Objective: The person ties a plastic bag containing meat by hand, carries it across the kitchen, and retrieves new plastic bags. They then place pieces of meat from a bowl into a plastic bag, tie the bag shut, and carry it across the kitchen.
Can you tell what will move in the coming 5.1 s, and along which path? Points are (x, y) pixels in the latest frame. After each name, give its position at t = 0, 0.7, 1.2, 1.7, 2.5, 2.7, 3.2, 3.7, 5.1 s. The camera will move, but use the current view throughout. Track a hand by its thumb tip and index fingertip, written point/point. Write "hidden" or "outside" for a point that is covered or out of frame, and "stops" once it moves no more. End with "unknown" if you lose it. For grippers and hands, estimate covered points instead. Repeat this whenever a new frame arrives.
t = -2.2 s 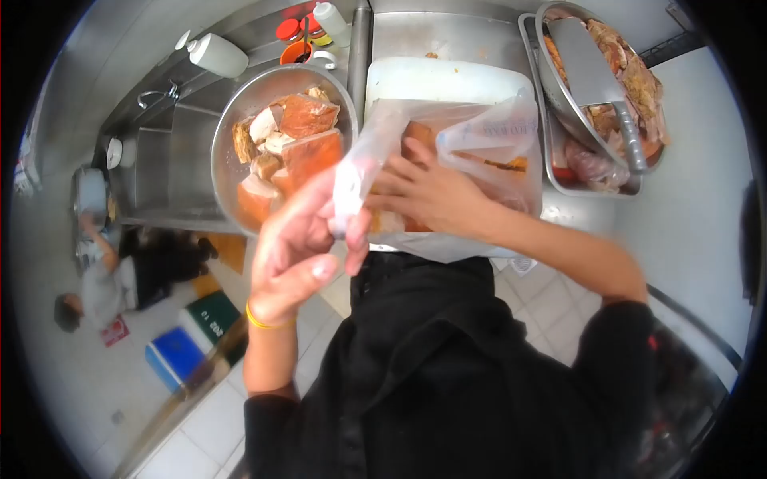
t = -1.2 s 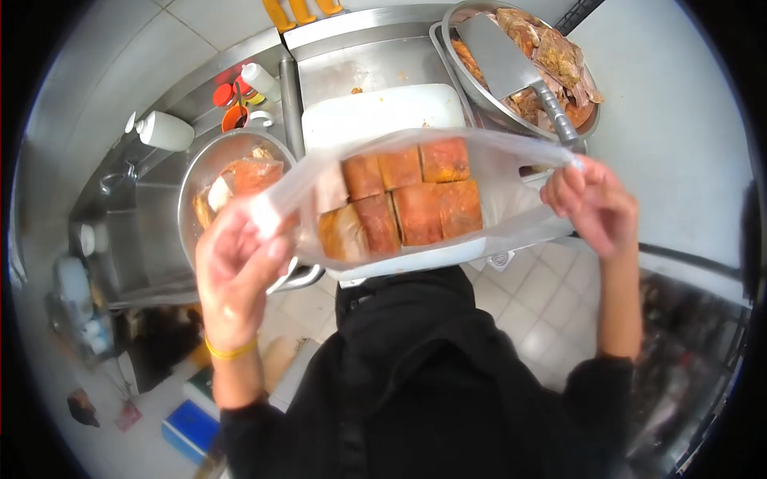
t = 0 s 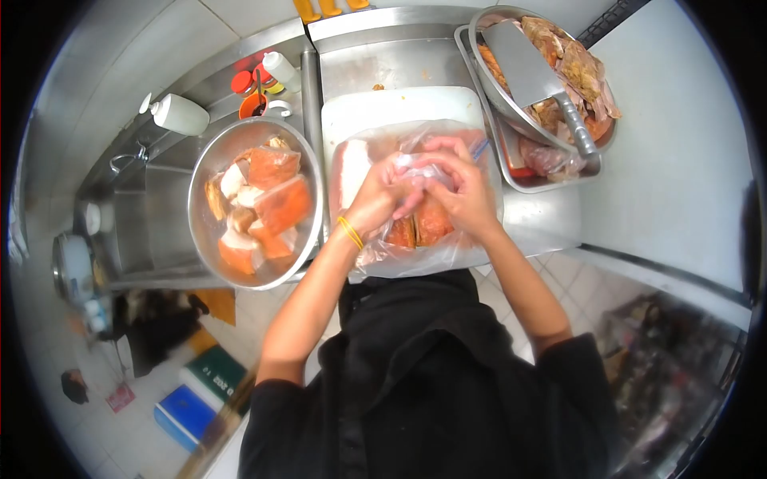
clear plastic bag filled with meat blocks: (410, 199) (413, 200) (434, 208) (428, 203) (402, 202) (395, 201) (383, 212) (376, 211) (365, 200)
pale pink pork block: (352, 171) (352, 171) (352, 171) (352, 171) (352, 171) (352, 171) (355, 176) (358, 181) (238, 233)
left hand: (424, 175)/(428, 166) (399, 184)/(394, 191) (432, 172)/(409, 173) (422, 145)/(394, 137) (289, 203)/(283, 183) (269, 213)/(257, 192) (302, 207)/(286, 163) (270, 237)/(273, 232) (268, 254)/(266, 248)
right hand: (427, 180)/(419, 160) (449, 193)/(452, 181) (448, 226)/(438, 229) (419, 265)/(425, 252) (627, 247)/(643, 239) (391, 199)/(383, 187) (344, 178)/(326, 174) (355, 157)/(329, 157) (361, 248)/(342, 220)

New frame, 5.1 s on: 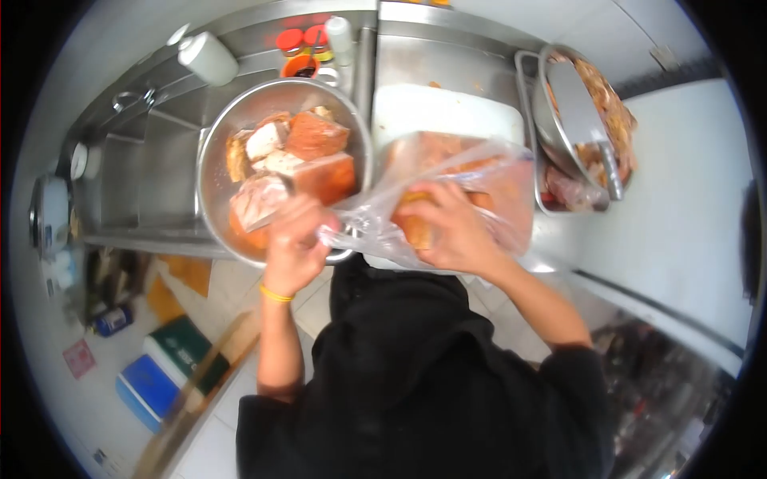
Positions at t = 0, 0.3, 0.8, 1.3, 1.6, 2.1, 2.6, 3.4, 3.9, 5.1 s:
clear plastic bag filled with meat blocks: (453, 198) (439, 227) (448, 200) (517, 211) (543, 218) (494, 205) (504, 208) (496, 204) (481, 202) (484, 225)
pork block with orange-brown skin: (416, 219) (369, 168) (230, 189) stops
left hand: (325, 233)/(329, 226) (346, 262)/(346, 257) (399, 295)/(420, 276) (441, 237)/(448, 216) (464, 219)/(482, 212) (499, 218)/(508, 191) (517, 213)/(510, 209) (486, 210)/(470, 215) (474, 148)/(462, 137) (480, 197)/(483, 191)
right hand: (421, 242)/(412, 211) (367, 198)/(365, 138) (478, 211)/(487, 156) (614, 234)/(612, 228) (623, 232)/(613, 209) (501, 204)/(487, 191) (518, 198)/(518, 190) (493, 220)/(484, 210) (470, 285)/(475, 279) (524, 192)/(531, 188)

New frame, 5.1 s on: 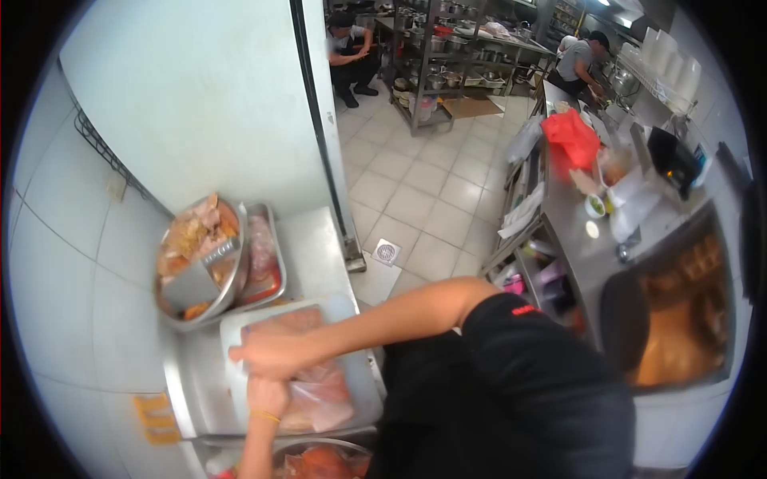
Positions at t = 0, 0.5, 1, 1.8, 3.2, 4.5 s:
clear plastic bag filled with meat blocks: (300, 371) (298, 370) (299, 370) (291, 370) (292, 386) (293, 391)
left hand: (284, 375)/(281, 370) (262, 372)/(270, 377) (279, 385)/(286, 391) (290, 373)/(296, 370) (293, 390)/(279, 388) (268, 394)/(263, 386)
right hand: (257, 366)/(253, 358) (290, 378)/(284, 377) (320, 392)/(321, 383) (321, 421)/(327, 418) (291, 380)/(283, 383) (308, 368)/(305, 366)

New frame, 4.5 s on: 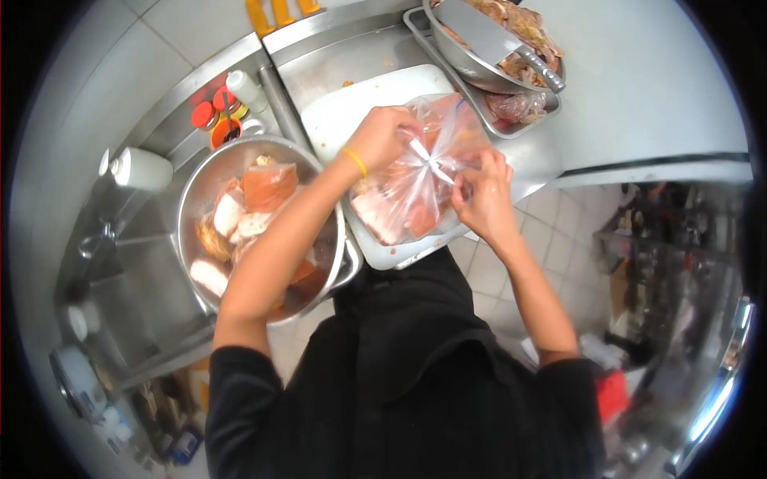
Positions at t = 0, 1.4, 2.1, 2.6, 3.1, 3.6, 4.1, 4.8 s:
clear plastic bag filled with meat blocks: (422, 170) (432, 162) (448, 168) (440, 177) (594, 248) (640, 277) (657, 332) (662, 333)
left hand: (408, 137)/(419, 131) (427, 138)/(437, 136) (437, 159)/(439, 139) (424, 135)/(410, 151) unknown
right hand: (459, 186)/(462, 184) (453, 166)/(454, 159) (511, 225)/(517, 213) (546, 297)/(544, 294) unknown

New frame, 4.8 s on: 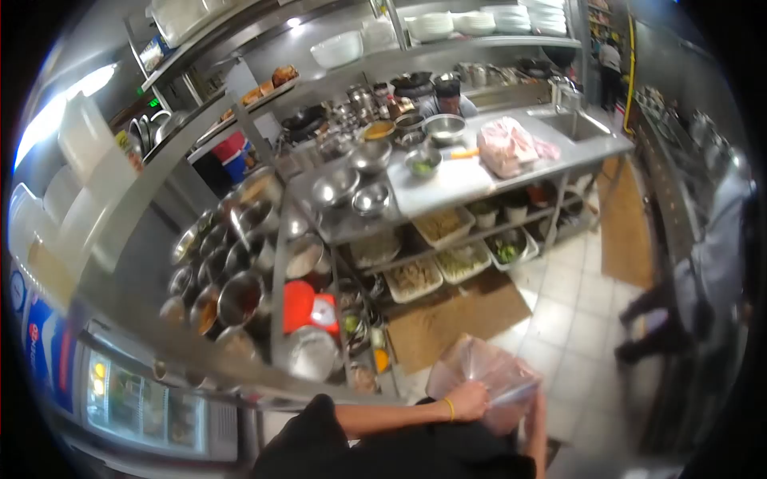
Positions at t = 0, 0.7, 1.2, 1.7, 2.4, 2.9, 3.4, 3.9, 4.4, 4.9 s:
clear plastic bag filled with meat blocks: (484, 381) (516, 152) (510, 107) (502, 108) (501, 132) hidden hidden hidden hidden hidden
left hand: (490, 404)/(479, 401) (538, 136)/(528, 142) (510, 105)/(504, 105) (509, 113)/(507, 114) (451, 311)/(449, 315) (430, 449)/(422, 449) outside outside outside outside
right hand: (536, 388)/(531, 380) (551, 187)/(539, 187) (511, 145)/(506, 154) (524, 148)/(520, 155) (472, 288)/(457, 294) (405, 444)/(399, 443) outside outside unknown

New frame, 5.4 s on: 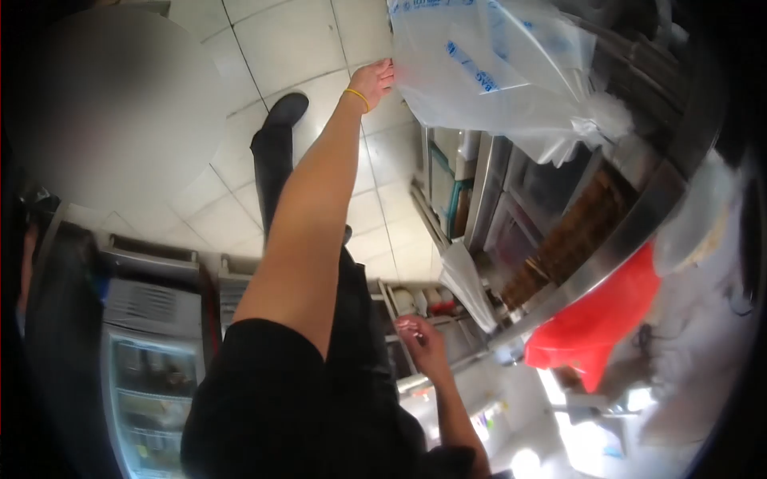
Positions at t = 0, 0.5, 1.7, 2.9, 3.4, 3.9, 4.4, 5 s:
bundle of plastic bags with blue print: (491, 69) (450, 122) (549, 220) hidden hidden hidden hidden hidden
empty clear plastic bag: hidden hidden (437, 270) (437, 406) (457, 392) (464, 386) (447, 400) (452, 380)
left hand: (389, 59)/(399, 59) (366, 186)/(367, 158) (203, 216)/(198, 196) (451, 405)/(448, 402) (474, 379)/(474, 378) (493, 378)/(492, 377) (459, 399)/(454, 401) (461, 378)/(458, 376)
right hand: (403, 329)/(403, 317) (370, 208)/(383, 183) (345, 323)/(344, 310) (425, 410)/(423, 408) (460, 391)/(456, 393) (439, 392)/(437, 392) (443, 399)/(442, 399) (443, 386)/(440, 388)

